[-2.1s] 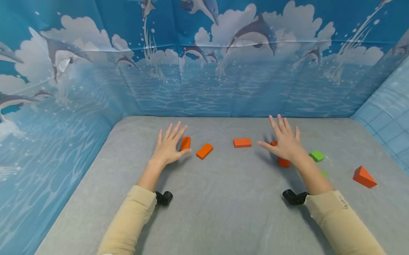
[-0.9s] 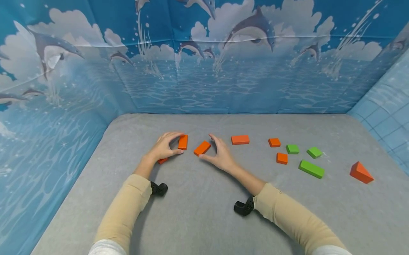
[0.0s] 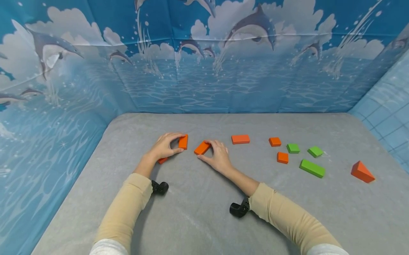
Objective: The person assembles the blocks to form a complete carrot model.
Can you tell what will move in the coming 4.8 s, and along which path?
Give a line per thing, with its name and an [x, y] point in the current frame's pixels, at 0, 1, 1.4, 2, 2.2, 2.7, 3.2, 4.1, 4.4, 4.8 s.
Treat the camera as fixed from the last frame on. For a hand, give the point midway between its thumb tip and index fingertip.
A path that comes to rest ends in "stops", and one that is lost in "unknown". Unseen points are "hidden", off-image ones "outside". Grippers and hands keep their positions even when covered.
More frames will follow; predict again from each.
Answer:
orange rectangular block: [202, 148] [237, 159] [241, 159] stops
orange rectangular block: [183, 142] [184, 142] [184, 142] [183, 142] [191, 142] [220, 154] [231, 158] stops
right hand: [207, 148] [244, 160] [248, 160] stops

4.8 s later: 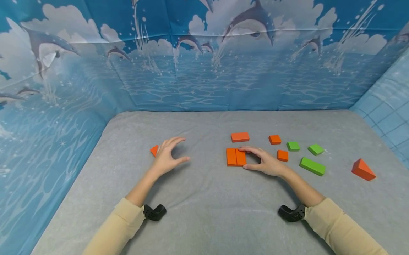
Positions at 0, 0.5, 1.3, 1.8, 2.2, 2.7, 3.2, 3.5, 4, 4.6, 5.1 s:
red-orange rectangular block: [155, 151] [159, 154] [162, 151] [194, 144] [216, 150] [222, 155] stops
left hand: [194, 149] [170, 154] [170, 152] [202, 146] [223, 153] [229, 157] [229, 157] [229, 154] stops
right hand: [247, 158] [247, 158] [247, 158] [247, 158] [247, 157] [247, 156] [247, 156] [247, 156] [252, 152] [290, 150] [290, 153]

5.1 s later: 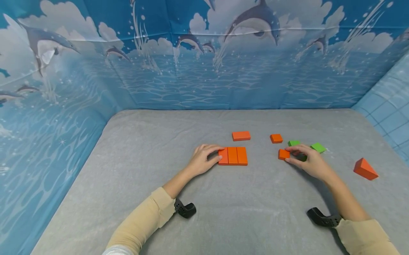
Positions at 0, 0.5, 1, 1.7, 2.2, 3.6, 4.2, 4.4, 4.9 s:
small orange square block: [284, 154] [272, 152] [236, 163] [229, 169] stops
small orange square block: [276, 138] [276, 138] [276, 138] [276, 138] [276, 138] [275, 139] [274, 139] [274, 138] [267, 137]
right hand: [292, 154] [280, 154] [244, 164] [236, 170] [236, 170] [282, 139] [281, 139] [281, 138] [274, 138]

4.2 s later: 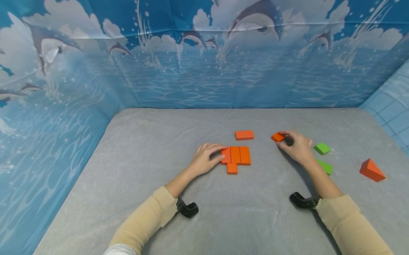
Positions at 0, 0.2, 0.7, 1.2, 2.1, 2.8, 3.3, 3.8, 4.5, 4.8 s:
small orange square block: [278, 137] [278, 137] [270, 135] [244, 159] [242, 168] stops
red-orange rectangular block: [244, 135] [244, 135] [244, 135] [244, 135] [244, 135] [244, 135] [244, 135] [244, 135] [241, 143] [239, 162]
right hand: [285, 138] [285, 137] [278, 136] [253, 160] [249, 169] [257, 140] [257, 133] [255, 134] [253, 144] [252, 162]

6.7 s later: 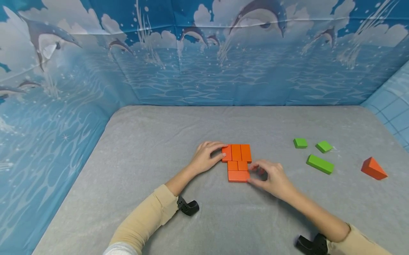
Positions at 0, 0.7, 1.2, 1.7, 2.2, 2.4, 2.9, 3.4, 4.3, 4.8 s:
orange triangular block: [373, 169] [373, 169] [375, 168] [372, 162] [299, 153] [274, 161] [243, 184] [240, 185] stops
right hand: [256, 174] [368, 154] [381, 167] [376, 162] [304, 155] [280, 163] [248, 185] [244, 188] stops

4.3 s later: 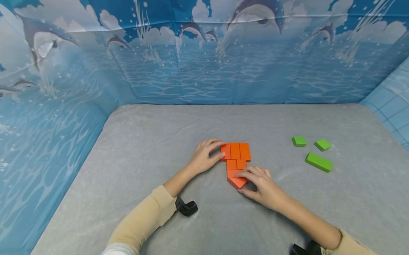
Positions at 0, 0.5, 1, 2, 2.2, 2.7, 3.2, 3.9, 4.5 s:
long green block: [319, 162] [319, 162] [319, 162] [319, 162] [318, 161] [277, 140] [240, 134] [235, 136] [234, 139]
left hand: [232, 149] [235, 158] stops
right hand: [243, 185] [243, 185] [279, 159] [332, 165] [331, 163] [288, 141] [251, 134] [246, 135] [246, 137]

